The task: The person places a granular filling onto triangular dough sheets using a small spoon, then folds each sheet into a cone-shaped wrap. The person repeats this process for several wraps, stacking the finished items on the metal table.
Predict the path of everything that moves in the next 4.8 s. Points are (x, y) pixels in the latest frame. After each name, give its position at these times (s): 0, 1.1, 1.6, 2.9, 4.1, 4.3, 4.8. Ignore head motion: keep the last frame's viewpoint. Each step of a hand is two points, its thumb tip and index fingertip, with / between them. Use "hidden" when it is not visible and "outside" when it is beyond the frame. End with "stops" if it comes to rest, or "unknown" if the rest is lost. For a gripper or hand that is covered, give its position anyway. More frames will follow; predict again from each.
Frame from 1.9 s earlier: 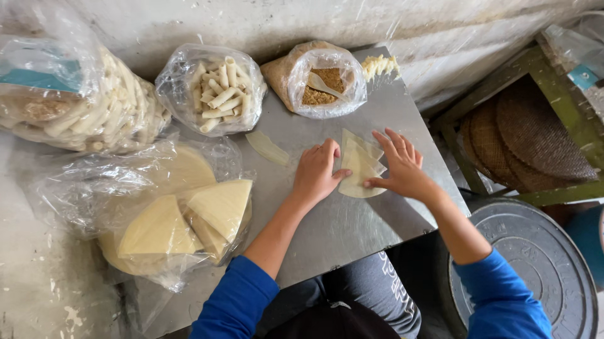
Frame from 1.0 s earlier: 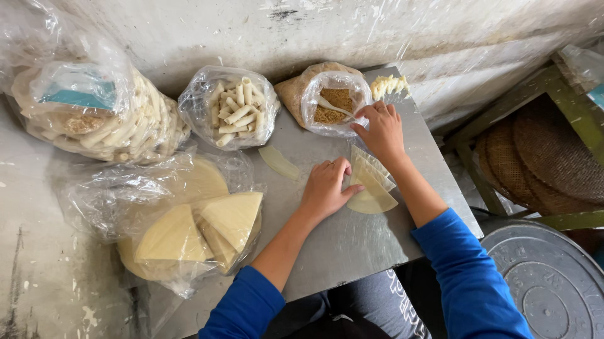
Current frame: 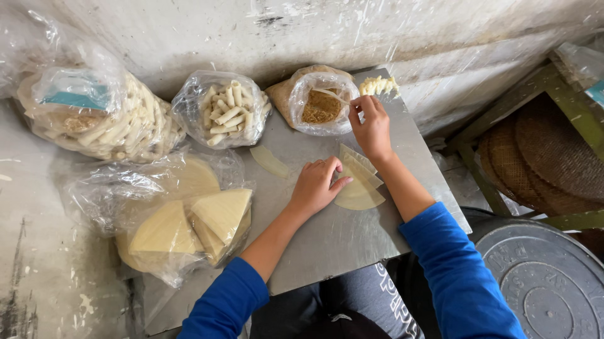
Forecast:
small pale spoon: (331, 94) (333, 98) (335, 111) (340, 102) (343, 102) (342, 103) (368, 158)
left hand: (350, 179)/(337, 171) (345, 172)/(334, 169) (345, 175)/(336, 173) (344, 174)/(335, 173) (345, 176)/(336, 176) (341, 174)/(333, 169) (332, 169)/(328, 164)
right hand: (352, 109)/(354, 104) (355, 108)/(348, 100) (358, 109)/(351, 105) (360, 107)/(356, 99) (365, 107)/(361, 100) (368, 104)/(362, 100) (399, 160)/(391, 156)

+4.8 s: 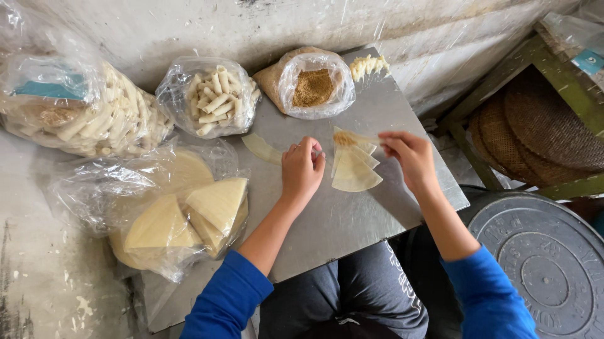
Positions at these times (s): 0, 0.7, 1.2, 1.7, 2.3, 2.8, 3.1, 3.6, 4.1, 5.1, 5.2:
small pale spoon: (359, 140) (373, 172) (374, 172) (375, 171) (376, 170) (377, 168) (380, 163) (381, 160) (379, 160) (365, 161) (364, 162)
triangular dough sheet: (353, 172) (353, 172) (353, 172) (353, 172) (353, 172) (362, 169) (362, 168) (354, 174) (322, 194) (312, 202) (312, 202)
triangular dough sheet: (362, 157) (362, 157) (362, 157) (362, 157) (362, 157) (362, 157) (362, 157) (354, 162) (349, 167) stops
left hand: (322, 154)/(318, 149) (339, 172)/(356, 171) (344, 172)/(353, 176) (347, 175)/(356, 171) (345, 175)/(346, 176) (334, 191)/(333, 188) (328, 186)/(333, 181) (320, 191)/(324, 186) (289, 211)/(290, 206) (270, 167)/(269, 157) (270, 166)/(270, 155)
right hand: (390, 140)/(382, 137) (399, 174)/(395, 169) (403, 174)/(398, 168) (403, 174)/(399, 170) (405, 173)/(401, 168) (409, 171)/(403, 165) (413, 168)/(407, 162) (412, 167)/(406, 161) (409, 165)/(405, 159) (399, 167)/(393, 162) (399, 167)/(393, 162)

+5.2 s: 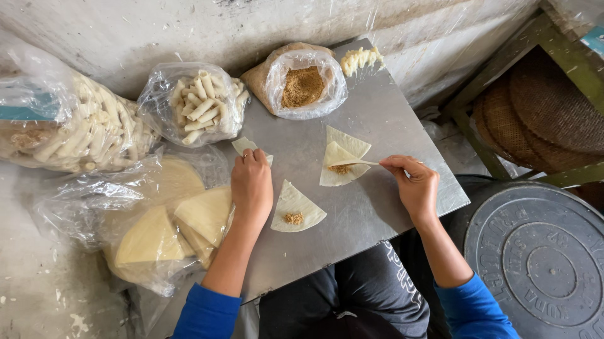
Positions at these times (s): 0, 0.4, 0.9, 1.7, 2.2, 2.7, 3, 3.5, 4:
small pale spoon: (355, 162) (355, 162) (355, 161) (314, 84) (318, 80) (346, 107) (357, 139) (355, 146) (356, 130)
triangular dough sheet: (340, 168) (340, 168) (340, 168) (340, 168) (332, 173) (329, 179) stops
narrow torn dough strip: (251, 149) (255, 150) (264, 150) (267, 156) (267, 156) (267, 156) (267, 156) (267, 156) (263, 152)
left hand: (259, 171)/(258, 160) (268, 167)/(262, 160) (277, 163)/(275, 160) (323, 201)/(316, 191) (323, 203)/(312, 197) (322, 201)/(312, 197) (322, 201)/(313, 200) (321, 200)/(312, 200) (289, 167)/(287, 164)
right hand: (391, 165)/(385, 161) (391, 165)/(385, 161) (390, 164)/(387, 161) (334, 84)/(328, 80) (341, 81)/(338, 76) (381, 108)/(377, 103) (388, 142)/(386, 135) (389, 148)/(385, 142) (388, 137)/(387, 130)

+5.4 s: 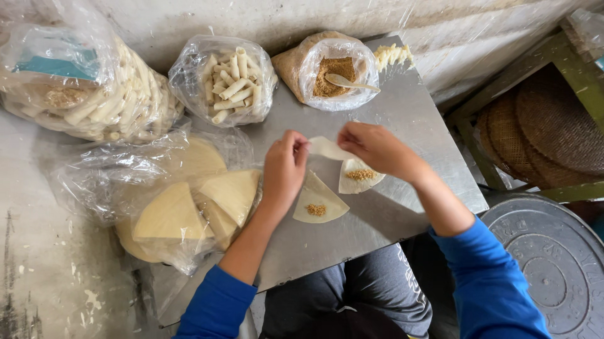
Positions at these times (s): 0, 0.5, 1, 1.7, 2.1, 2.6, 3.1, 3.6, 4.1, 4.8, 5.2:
triangular dough sheet: (318, 201) (318, 201) (318, 201) (316, 190) (312, 192) (310, 193) (309, 193) (314, 208) (318, 213) (311, 198) (264, 94)
narrow torn dough strip: (328, 148) (362, 176) (361, 170) stops
left hand: (308, 145)/(302, 145) (344, 181)/(341, 178) (317, 188)/(311, 186) (304, 215)/(297, 211) (313, 225)/(305, 210) (305, 212)/(306, 208) (308, 211)/(307, 208) (311, 213)/(304, 215) (313, 214)/(308, 215) (296, 188)/(281, 174) (330, 173)/(319, 161)
right hand: (343, 145)/(344, 142) (372, 169)/(370, 165) (373, 175)/(376, 170) (339, 213)/(345, 203) (318, 226)/(322, 207) (321, 215)/(316, 205) (320, 213)/(318, 203) (320, 211)/(323, 205) (322, 213)/(323, 208) (331, 195)/(312, 166) (284, 97)/(291, 85)

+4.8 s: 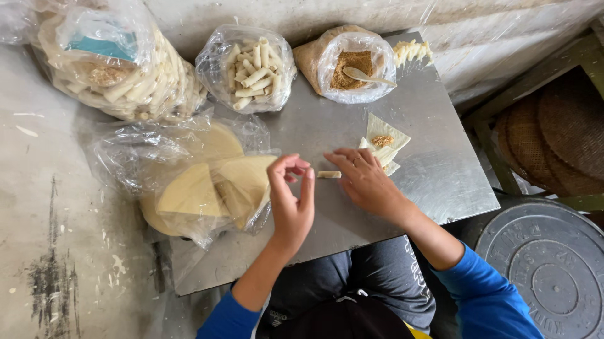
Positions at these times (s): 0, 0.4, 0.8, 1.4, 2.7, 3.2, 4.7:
triangular dough sheet: (329, 174) (293, 69) hidden hidden hidden hidden hidden
narrow torn dough strip: (382, 155) (382, 155) (382, 155) (385, 164) (385, 164) (384, 174) (382, 175)
left hand: (312, 173)/(298, 158) (345, 160)/(335, 148) (365, 181)/(356, 170) (374, 186)/(366, 170) (364, 174)/(357, 161) (362, 182)/(356, 167) (356, 183)/(357, 165)
right hand: (343, 184)/(327, 154) (305, 83)/(312, 72) (365, 107)/(366, 99) (402, 164)/(392, 159) (404, 166)/(412, 154) (401, 175)/(409, 165) (406, 179)/(407, 175)

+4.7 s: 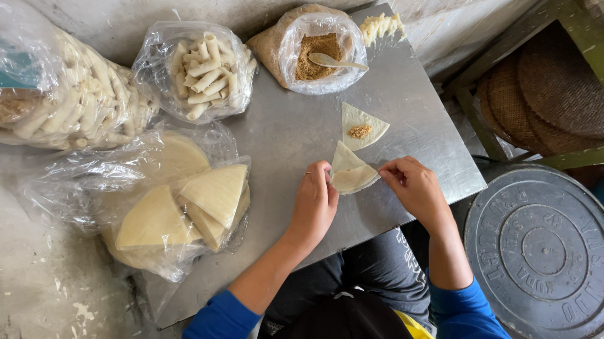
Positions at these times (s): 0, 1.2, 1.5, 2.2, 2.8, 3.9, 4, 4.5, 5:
triangular dough sheet: (350, 171) (352, 169) (348, 168) (345, 161) (345, 160) (345, 173) (345, 175) (341, 156) (338, 144)
left hand: (329, 185)/(327, 167) (347, 192)/(342, 166) (341, 194)/(343, 167) (342, 180)/(340, 159) (345, 182)/(339, 176) (340, 179)/(334, 178) (340, 182)/(331, 177) (324, 163)/(315, 148) (318, 159)/(307, 146)
right hand: (382, 174)/(383, 169) (371, 179)/(384, 157) (358, 185)/(364, 165) (352, 184)/(348, 172) (355, 180)/(354, 171) (351, 181)/(350, 174) (352, 186)/(353, 175) (367, 160)/(342, 131) (352, 147)/(347, 126)

